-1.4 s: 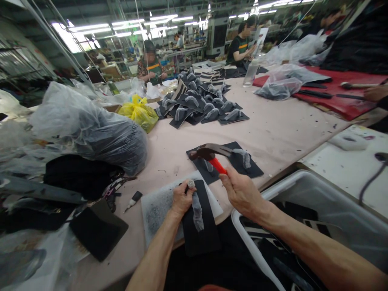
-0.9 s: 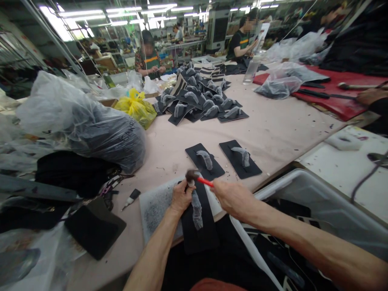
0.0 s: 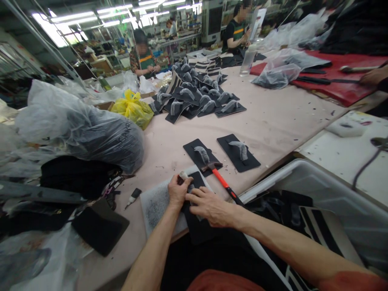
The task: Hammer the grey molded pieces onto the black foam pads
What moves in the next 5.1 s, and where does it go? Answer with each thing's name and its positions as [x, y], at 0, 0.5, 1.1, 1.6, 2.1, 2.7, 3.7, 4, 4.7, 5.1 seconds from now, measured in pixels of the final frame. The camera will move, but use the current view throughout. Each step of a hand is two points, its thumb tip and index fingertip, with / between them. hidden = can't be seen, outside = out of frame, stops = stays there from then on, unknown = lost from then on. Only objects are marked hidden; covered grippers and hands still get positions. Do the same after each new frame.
claw hammer with red and black handle: [225, 184] [225, 184] [225, 184] [223, 184] [204, 172] [205, 181] [229, 182] stops
small white glue bottle: [183, 176] [148, 170] [169, 178] [172, 179] [175, 181] [176, 182] [145, 186] [150, 188] [152, 186] [167, 177]
black foam pad with grey piece: [199, 212] [192, 204] [190, 208] [190, 208] [191, 209] [191, 211] [191, 189] hidden hidden hidden
black foam pad with grey piece: [202, 156] [202, 156] [202, 156] [202, 156] [202, 156] [202, 156] [202, 156] [202, 156] [189, 136] [191, 201]
left hand: [190, 177]/[185, 177] [158, 171]/[154, 168] [174, 179]/[173, 177] [176, 182]/[176, 178] [177, 184]/[179, 181] [177, 185]/[179, 181] [151, 184]/[149, 187] [157, 187]/[153, 188] [158, 186]/[155, 186] [173, 177]/[170, 174]
right hand: [202, 212]/[192, 208] [185, 192]/[190, 186] [178, 207]/[184, 191] [227, 190]/[228, 188] [204, 181]/[208, 187] [208, 186]/[213, 189] [178, 168]/[180, 164] [190, 94]/[199, 89] [197, 147]/[198, 144] [191, 212]/[189, 192]

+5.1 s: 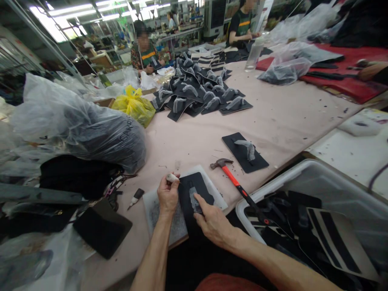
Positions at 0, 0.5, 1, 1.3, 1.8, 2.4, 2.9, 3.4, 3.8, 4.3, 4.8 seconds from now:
claw hammer with red and black handle: [235, 182] [235, 182] [234, 183] [219, 175] [216, 186] [234, 179] [234, 179] [234, 179] [232, 177] [229, 173] [234, 141]
small white glue bottle: [172, 178] [183, 177] [189, 179] [189, 180] [191, 183] [188, 180] [146, 164] [181, 174] [183, 174] [187, 175] [188, 177]
black foam pad with grey piece: [197, 204] [200, 207] [202, 209] [200, 210] [202, 212] [201, 211] [191, 199] [199, 209] stops
left hand: [178, 179]/[174, 175] [188, 179]/[187, 176] [191, 182]/[192, 178] [191, 183]/[192, 179] [191, 184]/[193, 181] [192, 183]/[192, 179] [159, 165]/[152, 165] [186, 175]/[184, 172] [188, 176]/[187, 174] [190, 179]/[190, 176] [191, 180]/[192, 177]
right hand: [198, 215]/[195, 194] [211, 196]/[210, 186] [231, 189]/[233, 189] [219, 182]/[223, 187] [218, 189]/[224, 194] [214, 195]/[200, 185] [197, 188]/[195, 185] [195, 193]/[196, 184] [234, 181]/[237, 181] [226, 173]/[228, 180] [226, 160]/[228, 164]

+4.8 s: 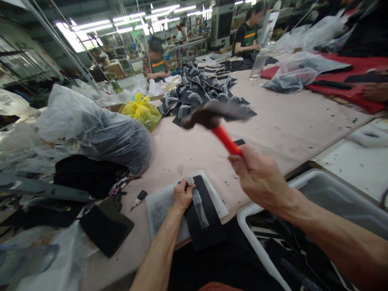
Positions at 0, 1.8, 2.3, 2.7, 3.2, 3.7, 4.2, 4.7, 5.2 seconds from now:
claw hammer with red and black handle: [233, 150] [229, 188] [229, 188] [229, 188] [229, 188] [231, 190] [229, 192] [214, 180] [223, 183]
small white glue bottle: [190, 182] hidden [168, 184] [170, 189] [179, 182] [183, 183] [189, 185] stops
black foam pad with grey piece: [241, 144] [241, 144] [223, 175] [211, 195] [199, 217] stops
right hand: [226, 167]/[228, 171] [226, 125]/[227, 119] unknown

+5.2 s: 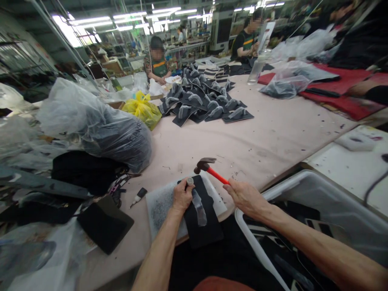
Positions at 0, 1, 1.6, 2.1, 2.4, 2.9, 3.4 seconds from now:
claw hammer with red and black handle: [223, 180] [233, 180] [233, 180] [231, 179] [230, 179] [214, 184] [216, 190]
small white glue bottle: [190, 182] hidden [180, 179] [182, 179] [183, 180] [186, 184] [188, 187]
black foam pad with grey piece: [202, 212] [197, 204] [198, 214] [197, 212] [197, 213] [197, 216] [198, 218]
right hand: [225, 187]/[229, 193] [200, 196]/[199, 191] [191, 200]/[192, 193] [233, 186]/[236, 184] [229, 187]/[231, 186] [216, 186]/[222, 191] [217, 192]/[224, 198]

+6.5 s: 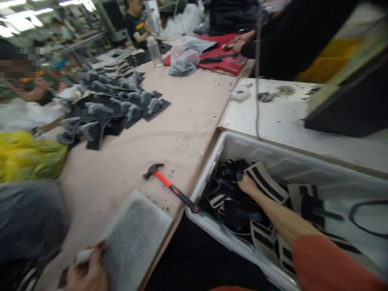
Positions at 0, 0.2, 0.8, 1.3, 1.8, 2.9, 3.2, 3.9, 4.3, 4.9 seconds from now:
claw hammer with red and black handle: [169, 184] [169, 184] [169, 184] [169, 184] [166, 189] [148, 199] [157, 194] [157, 196] [157, 196] [164, 188]
small white glue bottle: [84, 257] [83, 256] [77, 256] [104, 228] [110, 224] [116, 224] [116, 225] [39, 260] [100, 232] [108, 227]
black foam pad with grey piece: [233, 174] [236, 173] [132, 259] [138, 255] [142, 251] [140, 253] [141, 253] [130, 253] [137, 259] [139, 255]
left hand: [98, 246]/[95, 247] [90, 253]/[90, 251] [87, 251]/[88, 245] [110, 227]/[113, 221] [115, 225]/[117, 221] [121, 227]/[121, 221] [122, 226]/[121, 221] [54, 254]/[58, 248] [106, 230]/[108, 225] [113, 228]/[115, 224]
right hand: [239, 180]/[240, 176] [236, 167]/[238, 162] [123, 256]/[123, 241] [140, 224]/[143, 212] [169, 200]/[169, 196] [153, 206]/[162, 205] [161, 201]/[158, 192] [121, 249]/[126, 231] [115, 263]/[124, 231] [168, 193]/[169, 191]

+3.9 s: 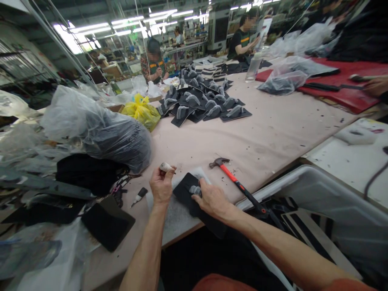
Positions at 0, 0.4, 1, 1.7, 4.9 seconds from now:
claw hammer with red and black handle: [233, 178] [233, 178] [231, 177] [213, 176] [232, 182]
small white glue bottle: [166, 167] [181, 176] [185, 177] [188, 183] [175, 180]
black foam pad with grey piece: [199, 202] [200, 209] [201, 208] [202, 211] hidden
left hand: [174, 169]/[171, 168] [186, 177]/[185, 176] [189, 180]/[189, 178] [191, 184]/[193, 182] [186, 181]/[178, 176]
right hand: [195, 195]/[199, 187] [188, 200]/[193, 186] [231, 183]/[233, 182] [217, 179]/[223, 183] [325, 218]/[326, 223]

